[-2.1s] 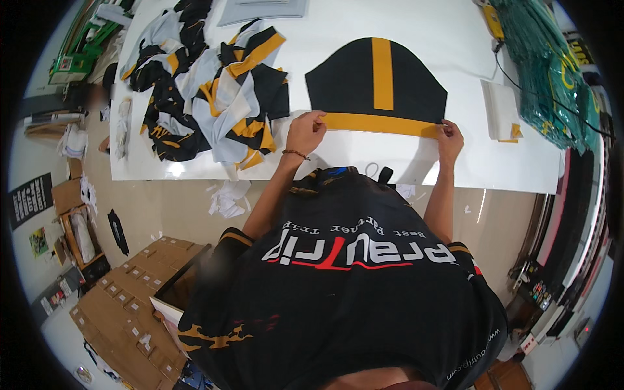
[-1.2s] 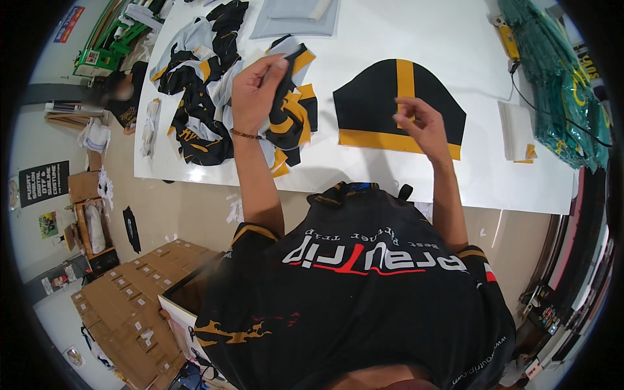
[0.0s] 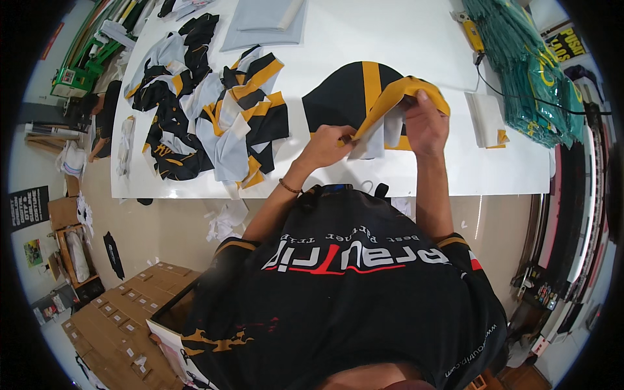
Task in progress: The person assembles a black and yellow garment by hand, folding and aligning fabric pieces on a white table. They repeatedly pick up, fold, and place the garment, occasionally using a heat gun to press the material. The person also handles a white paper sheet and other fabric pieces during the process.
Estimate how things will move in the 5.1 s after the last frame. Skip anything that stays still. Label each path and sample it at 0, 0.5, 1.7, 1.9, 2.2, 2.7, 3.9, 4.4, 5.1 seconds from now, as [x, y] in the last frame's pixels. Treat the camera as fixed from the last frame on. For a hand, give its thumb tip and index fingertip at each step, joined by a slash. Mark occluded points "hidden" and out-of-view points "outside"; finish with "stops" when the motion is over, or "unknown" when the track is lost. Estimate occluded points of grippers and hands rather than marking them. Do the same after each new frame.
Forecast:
black and yellow sleeve piece: [390, 112] [370, 72] [370, 103] [371, 104] [370, 106] [370, 107] [380, 111] stops
black and yellow sleeve piece: hidden hidden hidden hidden hidden [250, 118] [249, 102] [362, 100] [354, 127]
left hand: [355, 141]/[355, 132] [313, 52]/[316, 48] [319, 132]/[317, 122] [317, 136]/[315, 125] [316, 141]/[314, 132] [314, 143]/[313, 135] [237, 98]/[233, 99] [314, 112]/[311, 102] [341, 93]/[322, 94]
right hand: [426, 94]/[414, 81] [450, 53]/[450, 51] [428, 140]/[432, 136] [429, 141]/[432, 136] [428, 141]/[432, 137] [429, 144]/[432, 138] [403, 120]/[401, 114] [317, 148]/[334, 113] [382, 124]/[377, 112]

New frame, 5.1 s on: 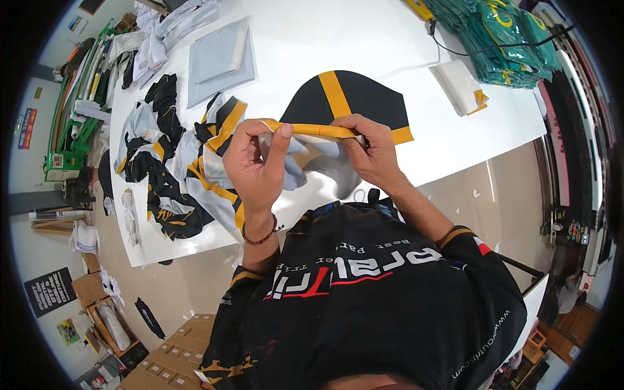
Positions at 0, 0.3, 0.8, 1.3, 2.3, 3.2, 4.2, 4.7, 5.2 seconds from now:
black and yellow sleeve piece: [317, 151] [302, 155] [338, 127] [322, 67] [337, 111] [335, 101] [335, 107] [333, 110] [331, 110]
left hand: [288, 127]/[272, 134] [267, 136]/[252, 137] [282, 157]/[276, 139] [251, 108]/[250, 93] outside/[602, 213] [313, 385]/outside [296, 134]/[289, 123] [308, 162]/[307, 153] [298, 155]/[298, 153]
right hand: [344, 137]/[335, 128] [365, 144]/[354, 135] [418, 93]/[410, 80] [420, 60]/[409, 47] [416, 125]/[412, 120] [413, 124]/[411, 121] [409, 119]/[409, 116] [412, 122]/[410, 116] [413, 124]/[408, 119]

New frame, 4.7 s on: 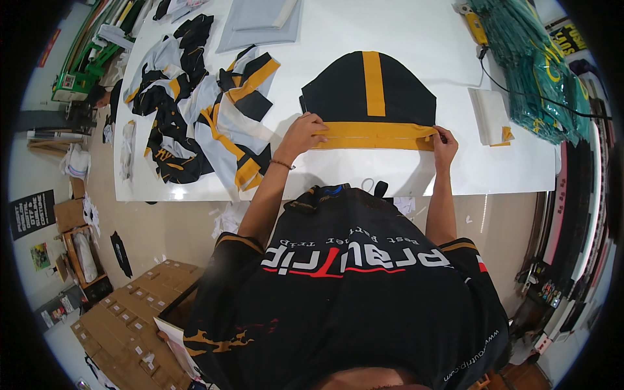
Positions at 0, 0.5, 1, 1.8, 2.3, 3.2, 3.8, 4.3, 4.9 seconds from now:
black and yellow sleeve piece: [252, 83] [252, 83] [252, 83] [252, 83] [253, 81] [315, 125] [340, 132] [352, 100] [349, 93]
left hand: [324, 139]/[325, 130] [317, 130]/[316, 128] [320, 148]/[321, 146] [319, 149]/[317, 144] [255, 89]/[245, 85] [325, 111]/[325, 105] [321, 138]/[322, 127] [288, 107]/[281, 97] [274, 74]/[273, 66]
right hand: [435, 132]/[434, 126] [435, 135]/[432, 128] [433, 134]/[433, 132] [429, 135]/[431, 128] [434, 133]/[435, 130] [334, 138]/[332, 101] [362, 120]/[359, 114] [428, 75]/[427, 74] [433, 95]/[432, 99]

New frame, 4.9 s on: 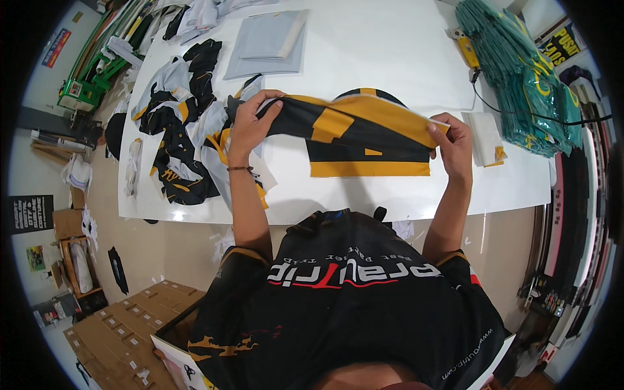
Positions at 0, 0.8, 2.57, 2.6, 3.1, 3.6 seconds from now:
black and yellow sleeve piece: [351, 125] [349, 177] [362, 104] [362, 95] [369, 111] [368, 132]
left hand: [282, 105]/[281, 97] [360, 146]/[367, 152] [296, 69]/[299, 62] [297, 62]/[301, 55] [304, 132]/[313, 120] [320, 158]/[314, 146]
right hand: [427, 124]/[426, 127] [363, 166]/[360, 165] [430, 99]/[426, 91] [433, 94]/[429, 85] [430, 138]/[426, 129] [429, 160]/[427, 153]

